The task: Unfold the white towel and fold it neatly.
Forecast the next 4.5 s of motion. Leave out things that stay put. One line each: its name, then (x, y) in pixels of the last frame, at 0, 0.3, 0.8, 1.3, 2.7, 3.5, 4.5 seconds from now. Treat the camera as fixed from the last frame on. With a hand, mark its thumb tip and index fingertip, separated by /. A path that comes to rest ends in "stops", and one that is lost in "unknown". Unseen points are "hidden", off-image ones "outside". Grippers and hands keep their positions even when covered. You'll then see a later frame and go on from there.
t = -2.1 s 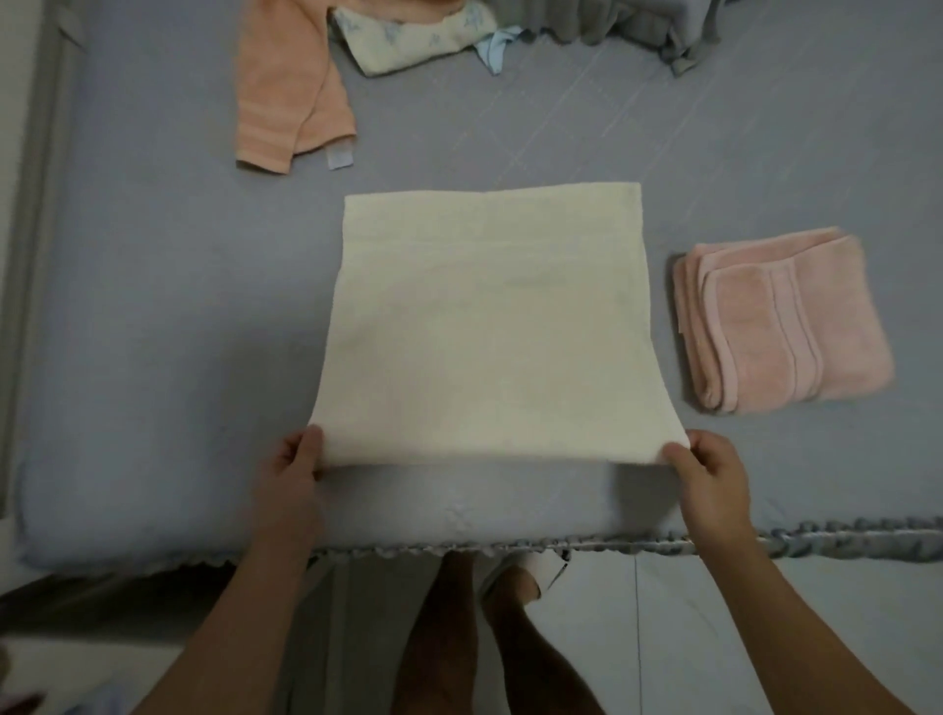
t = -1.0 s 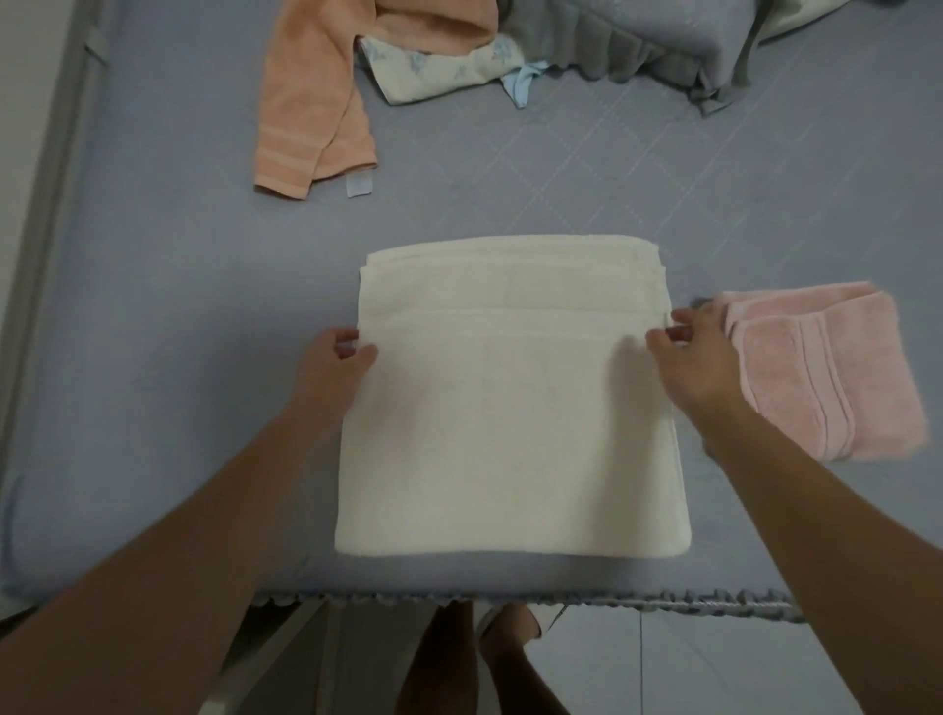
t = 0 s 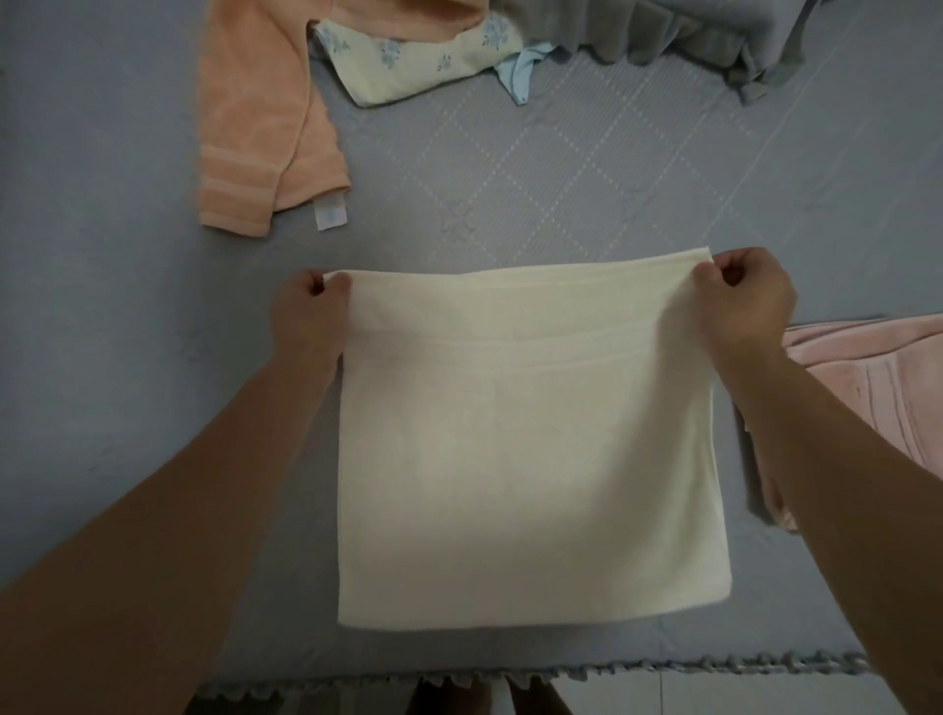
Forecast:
white towel: (530, 442) (532, 445) (527, 452) (527, 452) (533, 447) (526, 398) (558, 415)
left hand: (341, 279)/(347, 292) (350, 300)/(345, 303) (476, 363)/(468, 309) (505, 417)/(498, 359) (311, 412)/(308, 420) (482, 411)/(486, 353) (422, 437)/(432, 423)
right hand: (713, 268)/(709, 266) (716, 293)/(708, 294) (525, 377)/(539, 313) (542, 436)/(553, 372) (751, 397)/(743, 397) (491, 413)/(499, 349) (430, 523)/(455, 465)

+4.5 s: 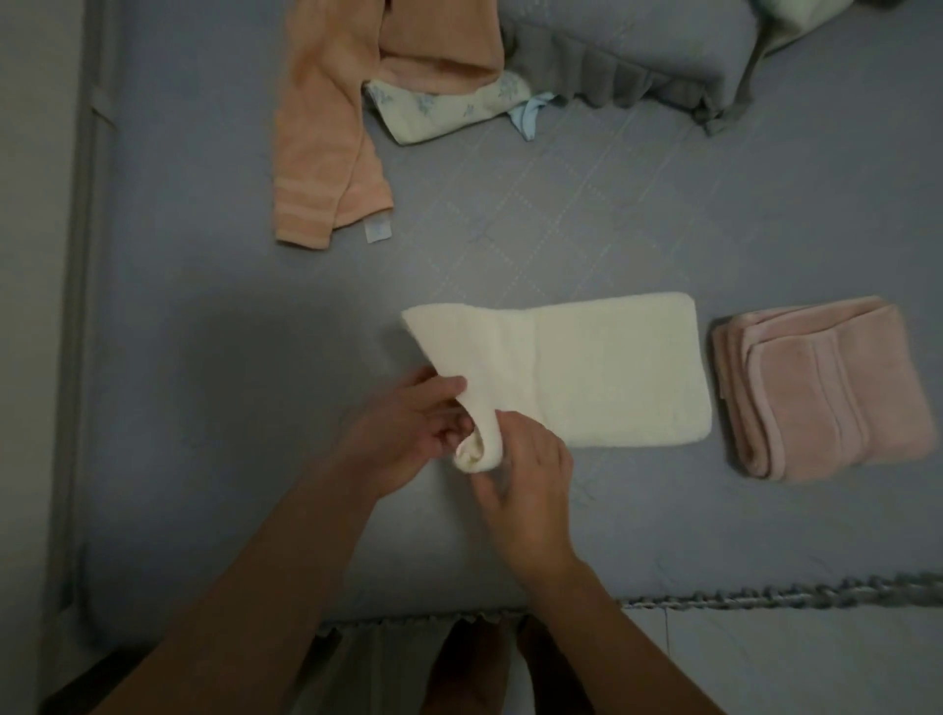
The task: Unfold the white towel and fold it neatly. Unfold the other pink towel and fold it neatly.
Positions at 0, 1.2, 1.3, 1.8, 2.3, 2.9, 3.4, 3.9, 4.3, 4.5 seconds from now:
white towel: (567, 372) (601, 445) (588, 438) (578, 443) (599, 414) (603, 410) (609, 421) (853, 385) (835, 383) (839, 382)
left hand: (466, 389)/(472, 381) (580, 382)/(572, 380) (566, 366)/(558, 366) (539, 392)/(518, 385) (532, 406)/(514, 396) (593, 429)/(587, 379) (561, 408)/(552, 405) (803, 397)/(772, 402) (781, 394)/(773, 409) (762, 389)/(757, 393)
right hand: (472, 458)/(490, 414) (669, 449)/(683, 444) (660, 429)/(669, 430) (640, 444)/(639, 453) (669, 399)/(705, 377) (620, 412)/(636, 356) (683, 438)/(666, 454) outside (913, 399)/(928, 374) (921, 389)/outside

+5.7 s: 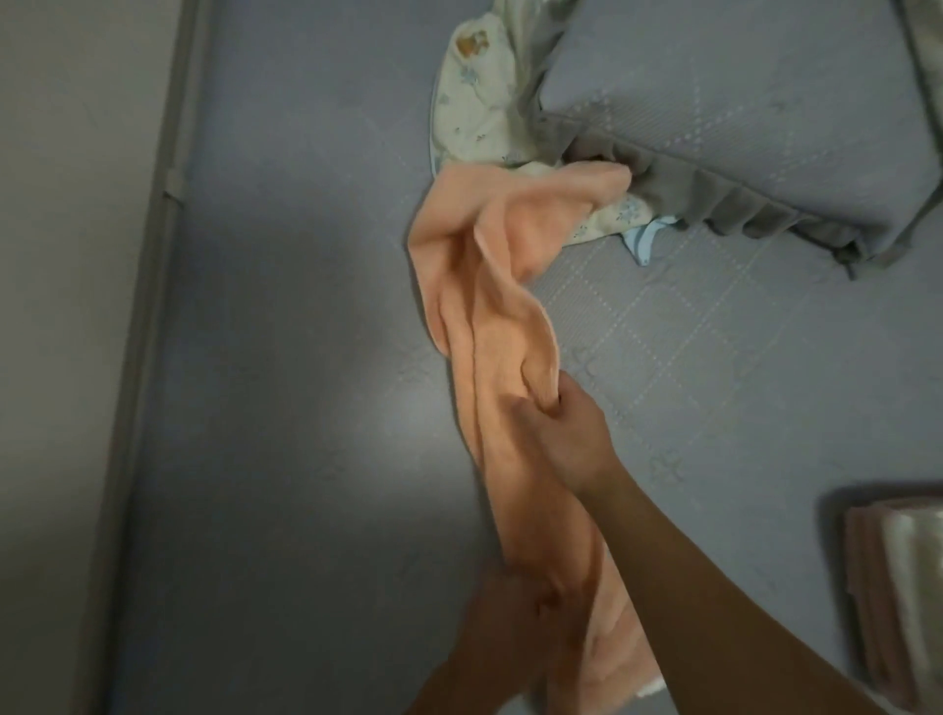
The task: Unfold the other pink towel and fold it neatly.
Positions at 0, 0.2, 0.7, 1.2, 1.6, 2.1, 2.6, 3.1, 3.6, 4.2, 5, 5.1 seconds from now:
peach towel with tag: (516, 413) (527, 429) (559, 438) (651, 549) (733, 581) (606, 625) (603, 613) (617, 655) (606, 631) (644, 604) outside outside
left hand: (574, 595)/(554, 603) (445, 444)/(443, 438) (524, 516)/(516, 494) (361, 454)/(363, 492) outside outside (448, 485)/(422, 460) (440, 610)/(447, 606) (436, 507)/(439, 494) (421, 484)/(421, 475) (282, 492)/(273, 376) (295, 478)/(278, 385)
right hand: (513, 395)/(521, 382) (561, 434)/(547, 431) (679, 503)/(664, 512) outside/(942, 433) outside outside (709, 444)/(720, 421) (755, 557)/(761, 582) (722, 488)/(712, 463) (875, 478)/(882, 493) unknown

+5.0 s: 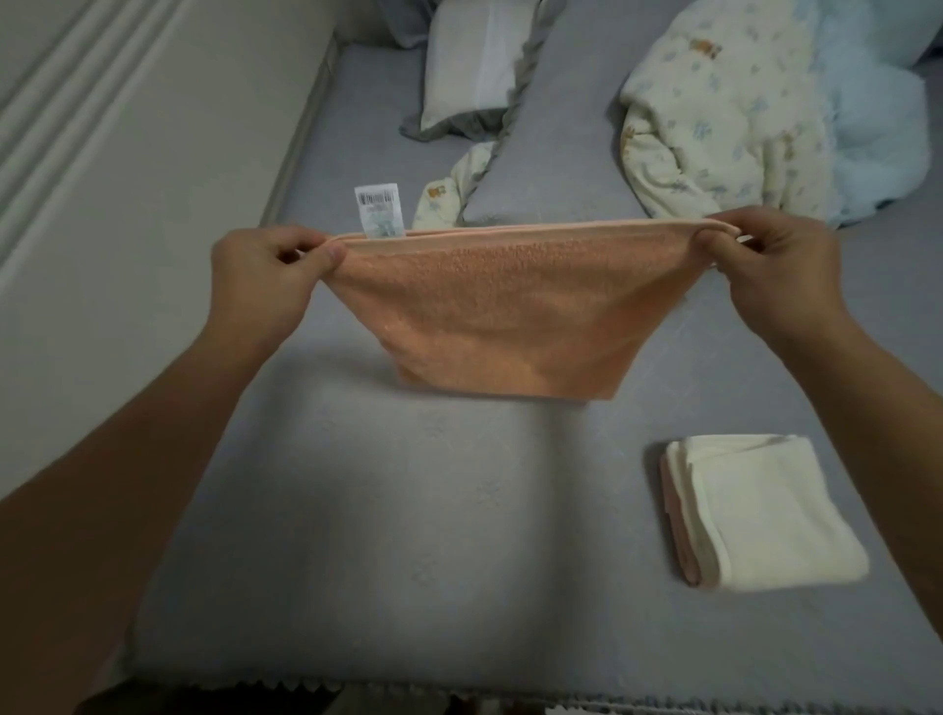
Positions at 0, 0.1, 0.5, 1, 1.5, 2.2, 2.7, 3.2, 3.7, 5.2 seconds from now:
peach towel with tag: (516, 310) (518, 328) (521, 344) (496, 396) (485, 511) (477, 477) (477, 477) (489, 478) (508, 504) (639, 523)
left hand: (336, 241)/(333, 236) (336, 247)/(333, 243) (344, 273)/(331, 272) (340, 448)/(325, 460) (355, 553)/(348, 567) (406, 434)/(401, 407) (408, 463)/(394, 433) (402, 495)/(396, 489) (438, 501)/(447, 452) (576, 477)/(583, 483)
right hand: (704, 231)/(695, 223) (703, 234)/(696, 226) (689, 249)/(686, 242) (636, 444)/(625, 440) (607, 546)/(611, 558) (538, 442)/(557, 406) (549, 463)/(577, 429) (438, 550)/(452, 484) (494, 540)/(487, 520) (716, 513)/(708, 503)

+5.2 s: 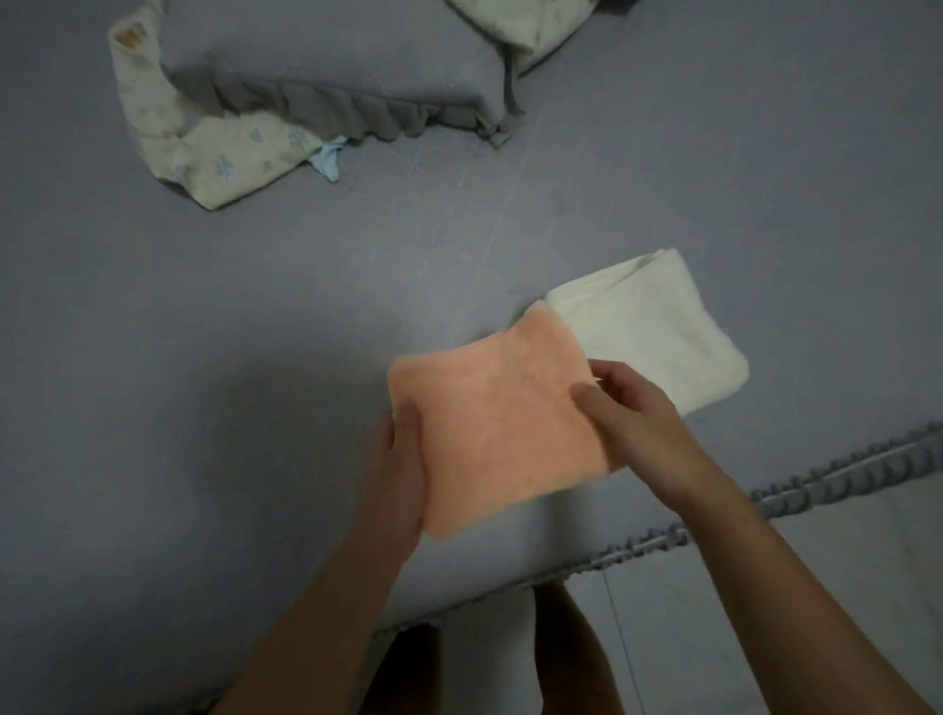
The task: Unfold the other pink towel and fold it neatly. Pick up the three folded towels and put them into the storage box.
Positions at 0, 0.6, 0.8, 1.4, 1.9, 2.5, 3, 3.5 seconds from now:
white towel: (656, 327) (598, 367) (598, 371) (626, 479) outside outside outside outside
peach towel with tag: (501, 420) (638, 349) (637, 350) (728, 349) outside outside outside outside
left hand: (407, 397)/(429, 395) (595, 358)/(567, 366) (601, 355)/(578, 371) (696, 342)/(660, 356) outside unknown
right hand: (575, 384)/(568, 373) (711, 317)/(690, 325) (706, 319)/(675, 324) (846, 340)/(774, 363) outside unknown

